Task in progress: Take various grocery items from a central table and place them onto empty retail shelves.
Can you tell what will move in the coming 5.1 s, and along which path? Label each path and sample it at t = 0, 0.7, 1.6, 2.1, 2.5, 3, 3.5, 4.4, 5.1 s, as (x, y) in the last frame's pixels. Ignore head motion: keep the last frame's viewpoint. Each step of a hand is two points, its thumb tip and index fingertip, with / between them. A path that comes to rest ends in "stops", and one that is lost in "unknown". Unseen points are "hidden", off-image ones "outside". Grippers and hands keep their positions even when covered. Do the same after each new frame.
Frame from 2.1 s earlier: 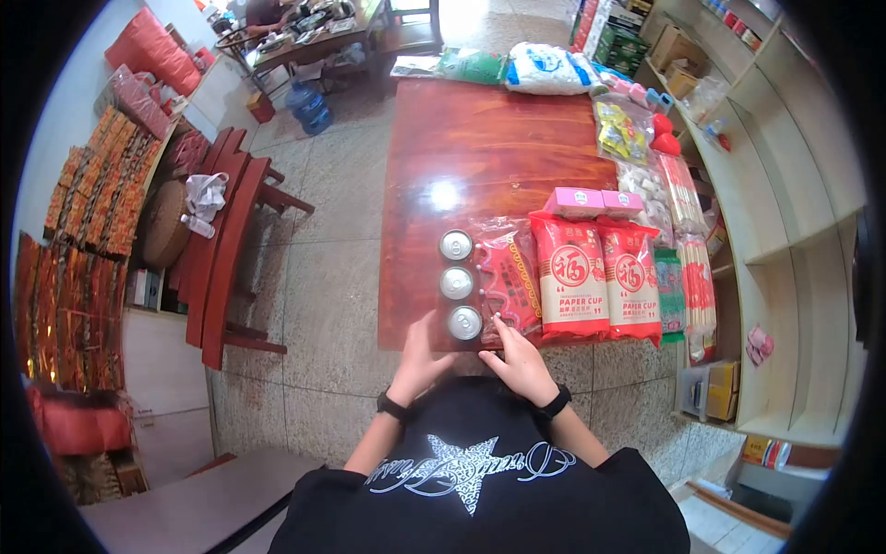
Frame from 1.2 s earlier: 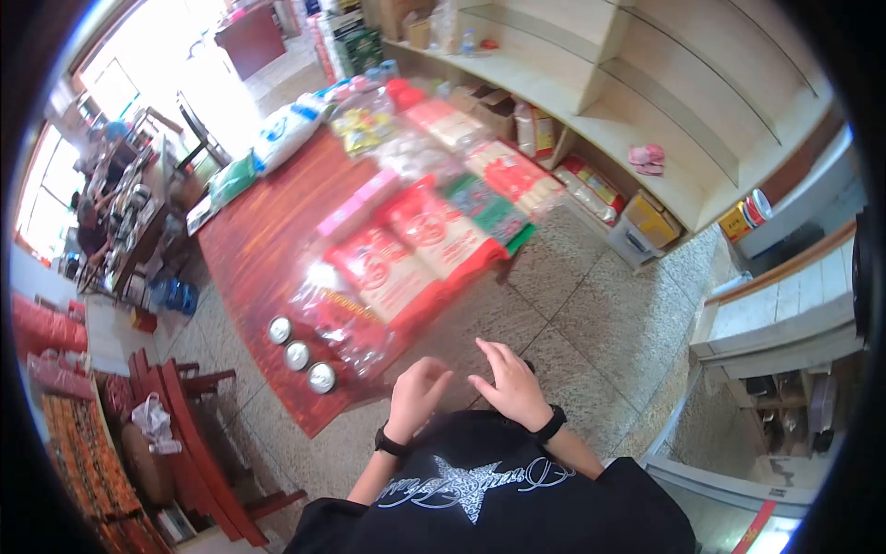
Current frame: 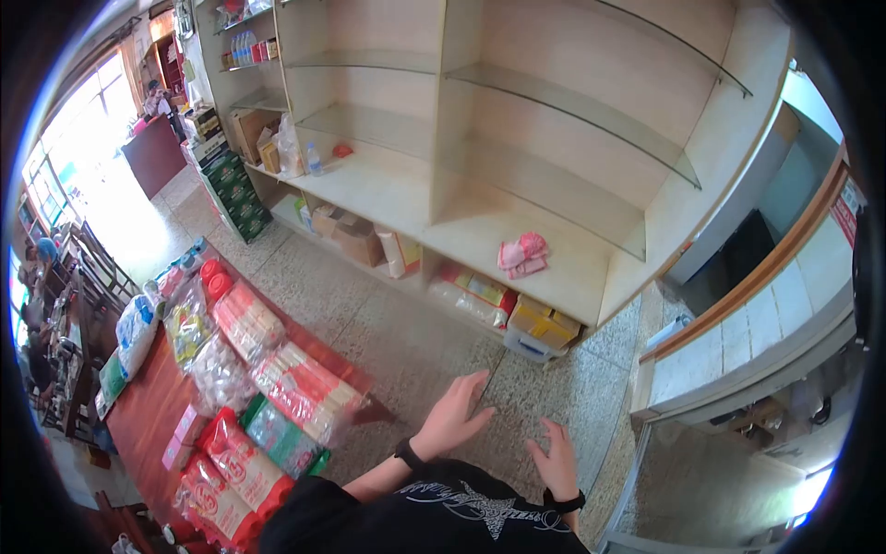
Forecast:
left hand: (490, 409)/(484, 370) (457, 273)/(441, 250) (357, 211)/(338, 201) (279, 193)/(262, 187) (263, 171)/(254, 170) (250, 147)/(242, 146) (226, 130)/(224, 125) (254, 60)/(263, 53) (274, 54)/(272, 38)
right hand: (528, 441)/(542, 417) (517, 295)/(522, 277) (427, 204)/(426, 192) (337, 184)/(336, 175) (305, 151)/(308, 141) (290, 120)/(294, 113) (263, 113)/(270, 105) (266, 66)/(278, 60) (274, 49)/(290, 36)

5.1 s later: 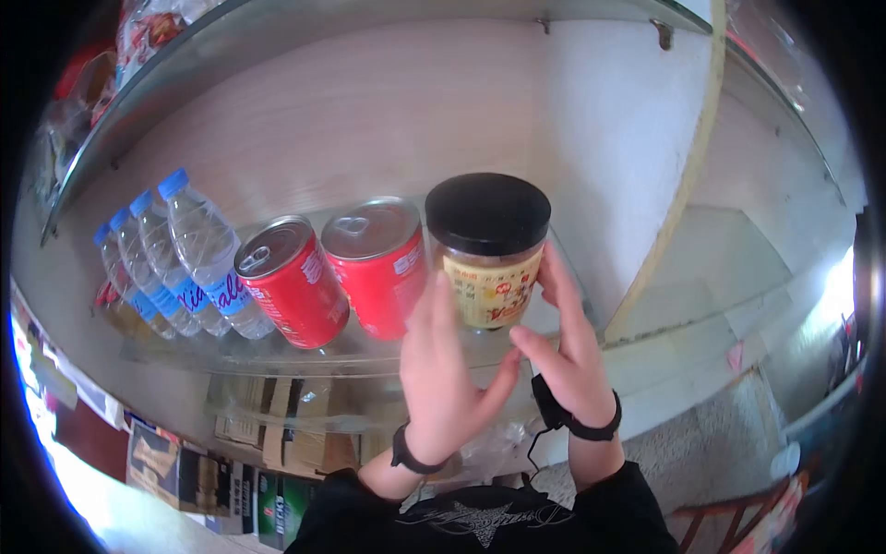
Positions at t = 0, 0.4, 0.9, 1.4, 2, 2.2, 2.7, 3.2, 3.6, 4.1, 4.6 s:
black-lidded jar with yellow label: (487, 252) (522, 315) (633, 523) hidden hidden hidden hidden hidden hidden hidden hidden
left hand: (499, 348)/(439, 268) (482, 392)/(438, 298) (581, 535)/(625, 461) unknown
right hand: (509, 328)/(553, 239) (492, 384)/(583, 318) outside unknown

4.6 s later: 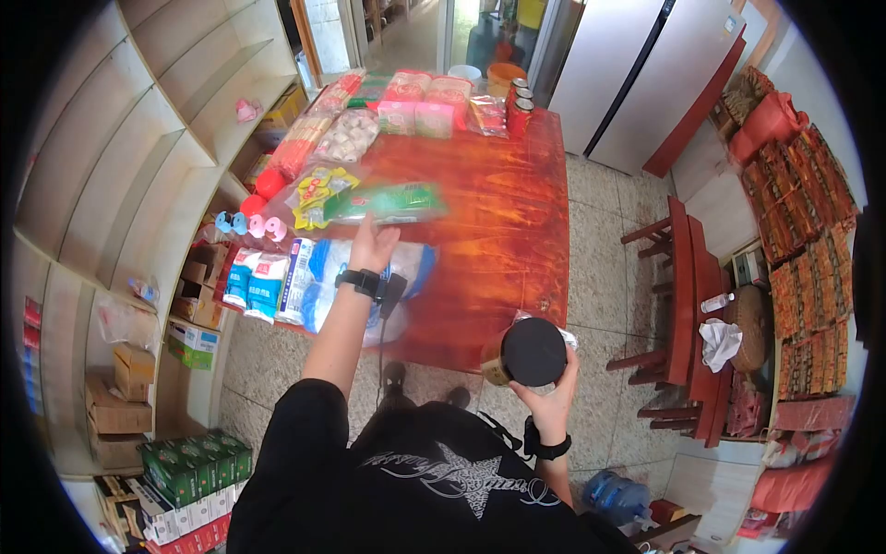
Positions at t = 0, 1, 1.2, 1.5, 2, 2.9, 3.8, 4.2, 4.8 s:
black-lidded jar with yellow label: (563, 367) (587, 364) (568, 346) (537, 331) (518, 330) stops
small clear packet with white card and colored items: (551, 330) (533, 333) (507, 336) (473, 361) (414, 281) (385, 205) (380, 225) stops
left hand: (369, 207)/(380, 211) (520, 364)/(538, 344) (497, 362)/(514, 349) (443, 366)/(457, 355) (374, 286)/(389, 274) (353, 210)/(362, 195) (324, 274)/(330, 245) (313, 307)/(320, 277) (308, 315)/(313, 284)

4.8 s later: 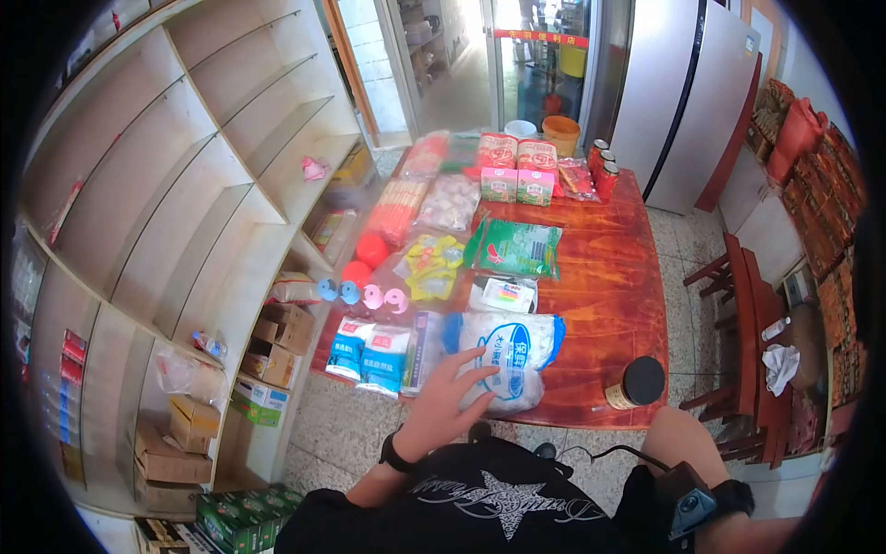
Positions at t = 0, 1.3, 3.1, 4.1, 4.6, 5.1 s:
left hand: (488, 394)/(496, 364) (482, 393)/(487, 365) (485, 421)/(486, 396) outside outside outside

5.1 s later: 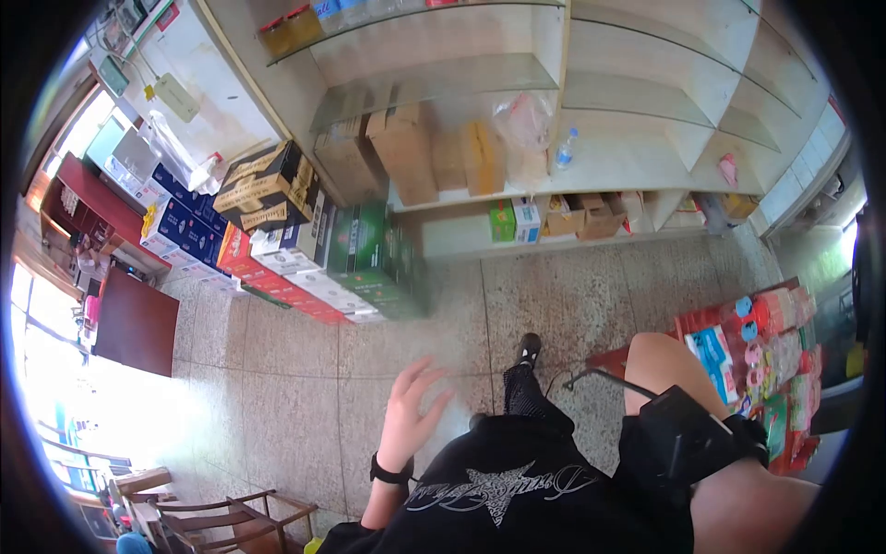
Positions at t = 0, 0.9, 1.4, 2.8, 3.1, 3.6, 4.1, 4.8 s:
red pull-tab food can: outside outside outside (608, 112) (655, 250) (615, 469) (694, 508) (724, 503)
left hand: (444, 392)/(445, 367) (506, 103)/(500, 71) outside (577, 125)/(610, 105) (613, 247)/(667, 238) (602, 437)/(643, 467) (684, 484)/(707, 504) (711, 500)/(733, 495)

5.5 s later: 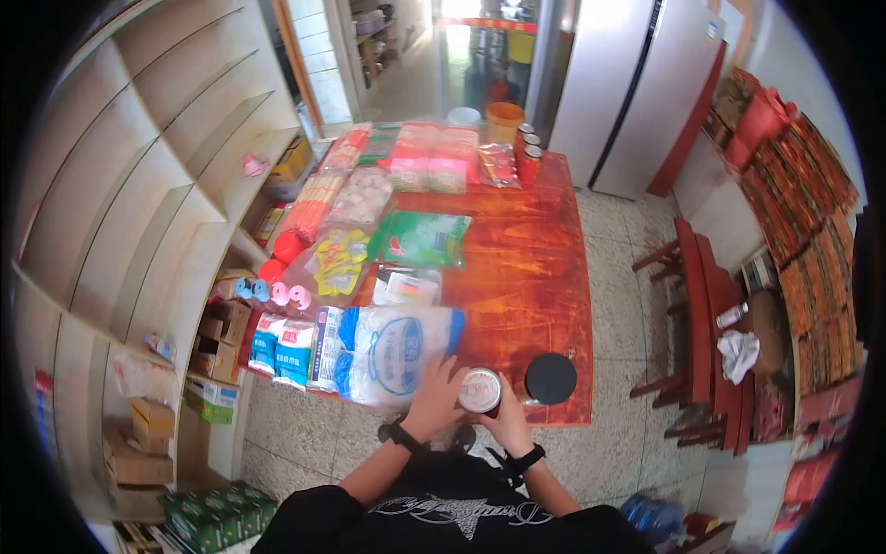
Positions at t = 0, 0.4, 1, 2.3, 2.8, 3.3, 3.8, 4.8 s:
red pull-tab food can: (479, 392) (478, 395) (448, 466) hidden hidden hidden hidden hidden
red pull-tab food can: (43, 381) (43, 381) (43, 381) (43, 381) (43, 381) (43, 381) (43, 381) (58, 402)
left hand: (464, 406)/(465, 364) (459, 417)/(457, 372) (312, 530)/(298, 518) (251, 521)/(251, 515) (168, 489)/(161, 482) (98, 461)/(89, 453) (62, 422)/(52, 412) unknown
right hand: (471, 410)/(501, 369) (478, 415)/(505, 369) (373, 500)/(367, 492) (225, 485)/(222, 477) (158, 455)/(156, 453) (89, 427)/(86, 422) (52, 393)/(49, 380) (62, 424)/(51, 388)

